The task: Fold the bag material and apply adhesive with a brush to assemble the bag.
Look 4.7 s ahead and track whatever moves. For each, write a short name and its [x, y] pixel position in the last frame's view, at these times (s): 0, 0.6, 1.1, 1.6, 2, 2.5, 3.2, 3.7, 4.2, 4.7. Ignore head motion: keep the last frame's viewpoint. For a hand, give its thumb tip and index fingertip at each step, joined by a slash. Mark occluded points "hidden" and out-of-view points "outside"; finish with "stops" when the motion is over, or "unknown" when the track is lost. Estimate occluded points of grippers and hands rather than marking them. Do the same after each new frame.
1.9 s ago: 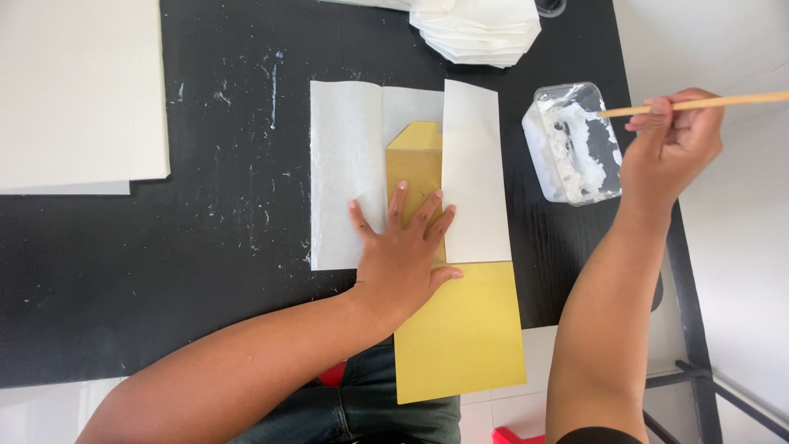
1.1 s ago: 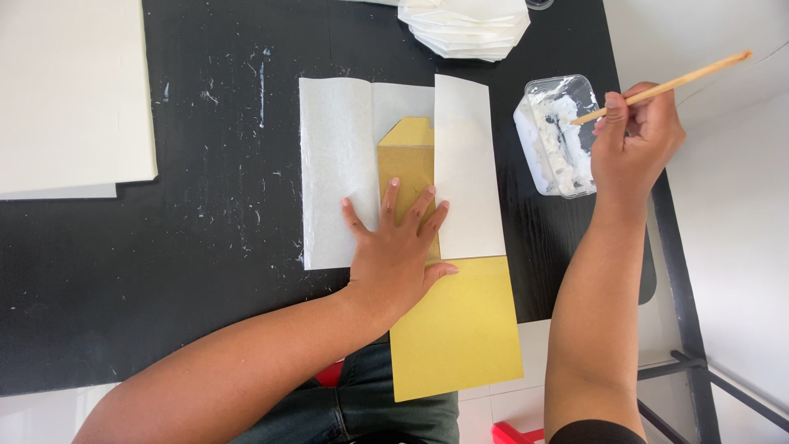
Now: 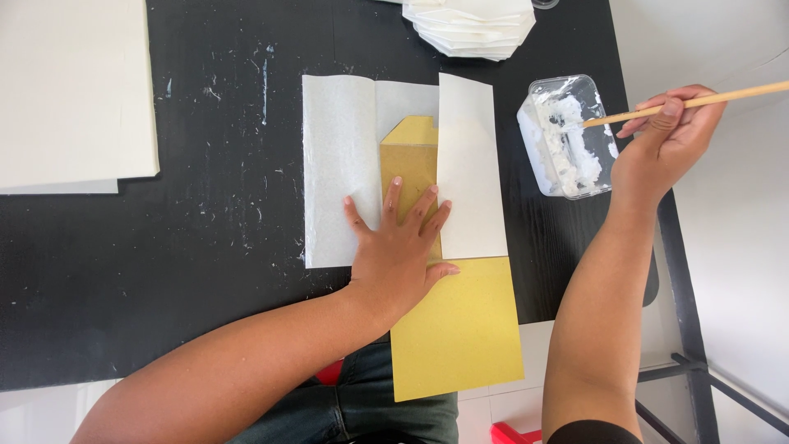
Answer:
wooden glue brush: [684, 104] [680, 109] [694, 109] [687, 109] [685, 108] [701, 108] [694, 108] [703, 108] [696, 96] [695, 110]
right hand: [683, 99]/[668, 98] [696, 99]/[682, 100] [699, 101]/[688, 102] [689, 97]/[678, 102] [687, 94]/[677, 105] [699, 92]/[691, 103] [696, 91]/[686, 102] [694, 93]/[688, 104] [658, 91]/[656, 102] [674, 106]/[663, 83]

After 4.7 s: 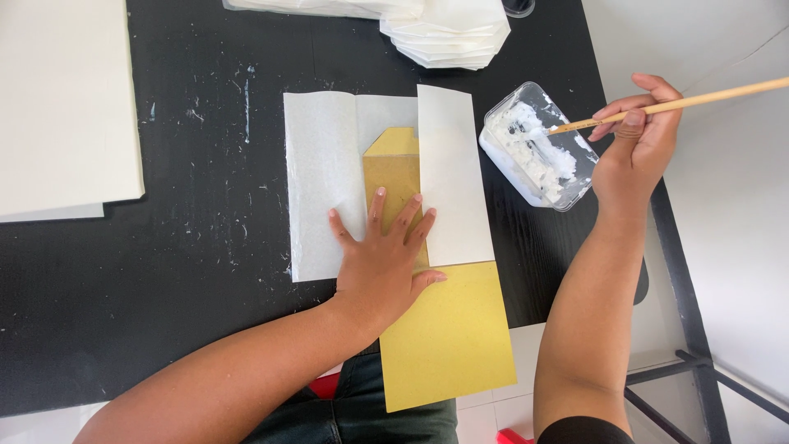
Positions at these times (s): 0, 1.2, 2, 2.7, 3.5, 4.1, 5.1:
wooden glue brush: [663, 107] [661, 110] [514, 37] [337, 26] [353, 10] [354, 13] outside
right hand: [642, 104]/[632, 83] [671, 99]/[657, 99] [506, 15]/[512, 18] [324, 13]/[326, 13] outside outside [324, 8]/[331, 3]

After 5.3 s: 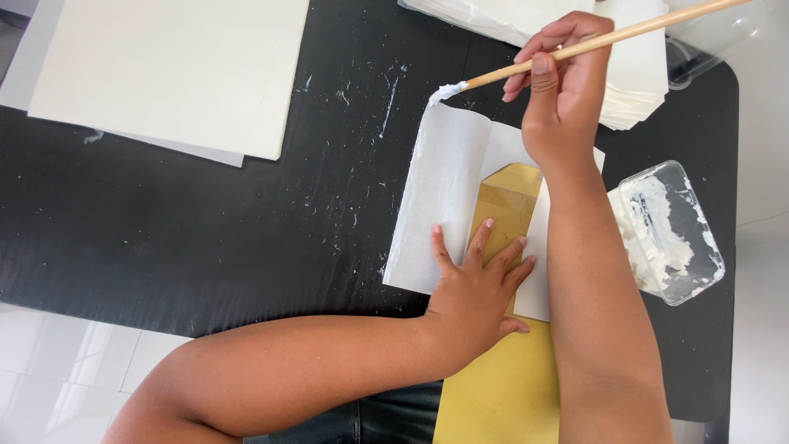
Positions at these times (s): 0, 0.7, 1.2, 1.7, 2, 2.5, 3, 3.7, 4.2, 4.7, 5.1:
wooden glue brush: [589, 46] [558, 60] [555, 54] [563, 53] [565, 56] [562, 61] [590, 51] [575, 55] [532, 80] [521, 73] [573, 46]
right hand: [540, 46]/[546, 39] [523, 56]/[535, 52] [534, 43]/[543, 44] [534, 46]/[542, 47] [543, 43]/[551, 46] [534, 51]/[542, 52] [542, 48]/[549, 47] [538, 48]/[545, 50] [514, 67]/[526, 61] [503, 58]/[510, 57] [538, 38]/[543, 36]

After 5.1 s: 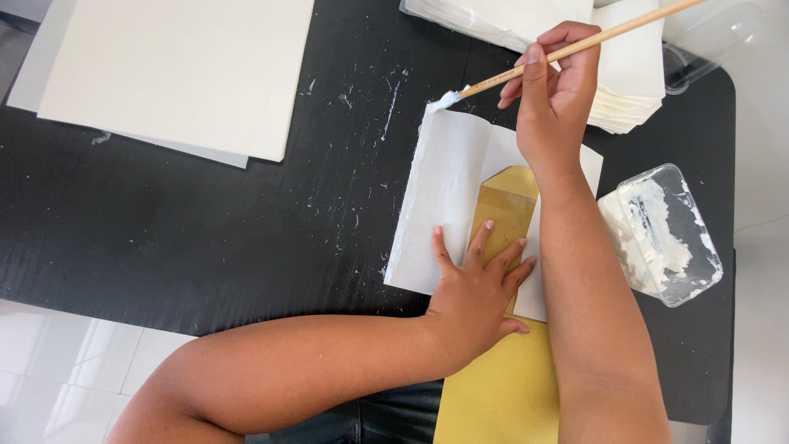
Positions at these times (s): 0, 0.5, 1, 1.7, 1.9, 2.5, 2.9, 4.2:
wooden glue brush: [567, 52] [705, 53] [729, 163] [770, 198] stops
clear plastic glue container: [661, 234] [661, 234] [661, 234] [659, 241] [669, 235] [711, 238] stops
white bag paper sheet: [488, 212] [488, 212] [488, 212] [488, 212] [488, 212] [488, 212] [488, 212] [534, 236]
left hand: [530, 327]/[531, 258] [526, 331]/[529, 260] [517, 327]/[520, 262] [518, 331]/[515, 268] [519, 331]/[516, 267] [520, 326]/[518, 262] [519, 201]/[499, 165] [479, 328]/[394, 222]
right hand: [536, 44]/[541, 43] [785, 11]/[758, 32] [691, 170]/[724, 144] [606, 239]/[698, 172] [624, 214]/[731, 174] [529, 207]/[551, 168] [525, 207]/[542, 171] [539, 206]/[560, 164]

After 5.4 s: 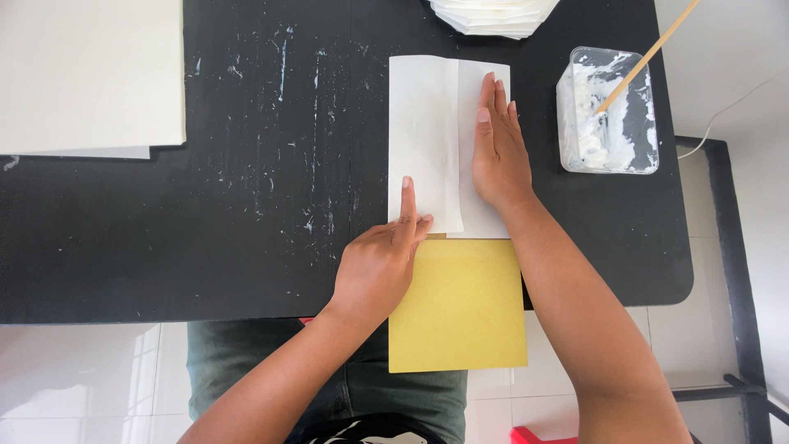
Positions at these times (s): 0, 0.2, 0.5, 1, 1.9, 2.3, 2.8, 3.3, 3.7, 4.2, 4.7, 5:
white bag paper sheet: [450, 148] [450, 148] [450, 149] [448, 150] [448, 150] [450, 147] [411, 152] [414, 160] [413, 161] [413, 161] [406, 157] [407, 148]
yellow cardboard template: [454, 274] [454, 274] [454, 274] [454, 274] [454, 274] [453, 271] [417, 279] [427, 285] [427, 286] [427, 286] [419, 284] [413, 274]
left hand: [422, 232]/[411, 189] [428, 232]/[426, 192] [438, 258]/[440, 232] [455, 231]/[456, 184] [468, 200]/[464, 141] [398, 371]/[456, 308] [394, 442]/[418, 311] [423, 135]/[412, 89] [428, 314]/[432, 237] [435, 133]/[421, 86] [393, 363]/[419, 264] [410, 281]/[411, 200]
right hand: [483, 111]/[488, 76] [482, 113]/[488, 76] [483, 114]/[488, 78] [478, 113]/[485, 76] [486, 117]/[486, 79] [549, 106]/[514, 70] [481, 122]/[472, 77] [452, 128]/[451, 74] [448, 145]/[451, 102] [443, 146]/[453, 100] [439, 139]/[459, 81] [447, 125]/[461, 86]

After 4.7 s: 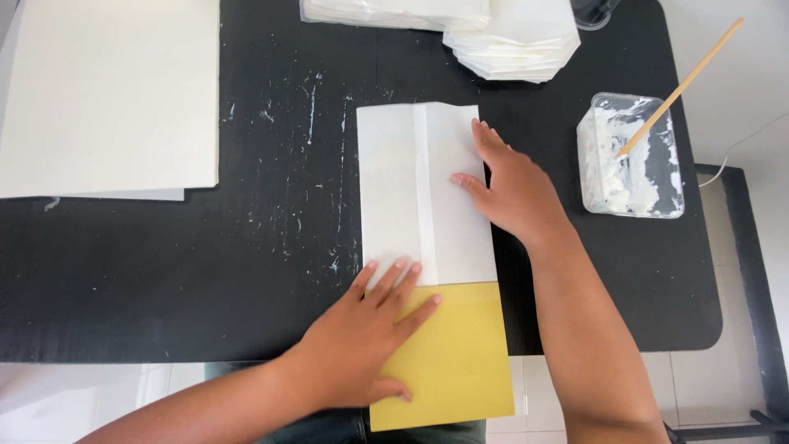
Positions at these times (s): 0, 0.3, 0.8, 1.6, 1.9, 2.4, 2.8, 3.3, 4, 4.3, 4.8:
white bag paper sheet: [424, 194] [425, 185] [425, 186] [435, 183] [436, 184] [435, 183] [434, 183] [434, 183] [437, 188] [444, 192] [441, 204]
yellow cardboard template: [435, 321] [430, 311] [430, 312] [440, 307] [440, 307] [440, 307] [440, 307] [439, 309] [430, 313] [419, 314] [405, 326]
left hand: [409, 400]/[436, 300] [427, 318]/[429, 236] [452, 196]/[438, 135] [402, 167]/[384, 134] [405, 166]/[388, 137] [404, 165]/[387, 137] [405, 165]/[386, 135] [392, 155]/[392, 132] [395, 154]/[397, 141] [419, 150]/[428, 106] [450, 98]/[415, 109]
right hand: [456, 176]/[477, 120] [465, 163]/[479, 125] [466, 164]/[474, 139] [467, 161]/[475, 142] [465, 161]/[478, 144] [460, 157]/[476, 136] [457, 151]/[476, 138] [462, 147]/[472, 135] [465, 139]/[471, 102] [477, 130]/[489, 119] [493, 113]/[496, 127]

